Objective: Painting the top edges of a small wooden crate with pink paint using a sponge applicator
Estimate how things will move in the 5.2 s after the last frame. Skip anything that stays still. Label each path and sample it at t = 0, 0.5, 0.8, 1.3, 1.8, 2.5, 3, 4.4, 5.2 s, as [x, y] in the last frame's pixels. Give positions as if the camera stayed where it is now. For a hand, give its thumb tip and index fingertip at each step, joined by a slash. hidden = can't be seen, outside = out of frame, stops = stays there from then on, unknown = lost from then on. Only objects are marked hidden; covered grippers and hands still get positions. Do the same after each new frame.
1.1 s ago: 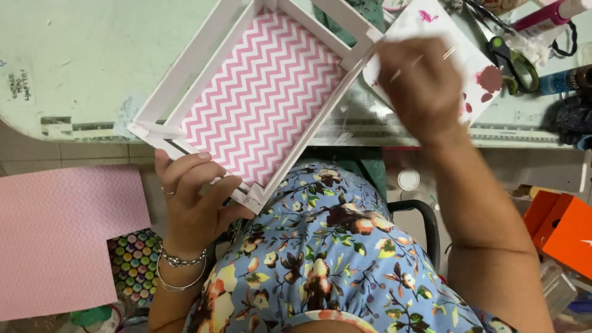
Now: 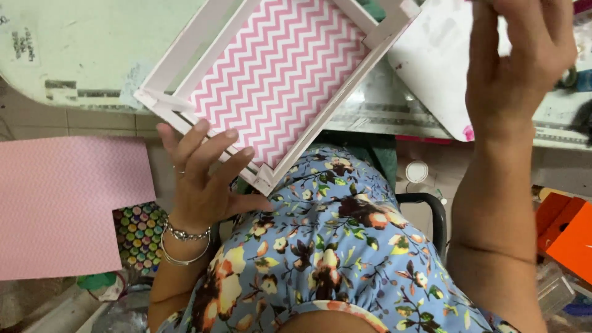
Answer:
white wooden crate with pink chevron lining: [276, 74] [267, 86] [255, 81] [255, 78] [249, 80] [253, 80] [241, 76] [244, 67] [249, 69]
small green sponge dauber: hidden [374, 92] [331, 129] [282, 132] [277, 147] [267, 171] [247, 174] [249, 157] [247, 163]
left hand: [276, 207]/[251, 155] [253, 143]/[249, 158] [274, 179]/[192, 141] [279, 171]/[185, 142] [271, 163]/[185, 141] [272, 151]/[192, 138] [225, 158]/[195, 138] [271, 155]/[196, 135] [279, 147]/[195, 133]

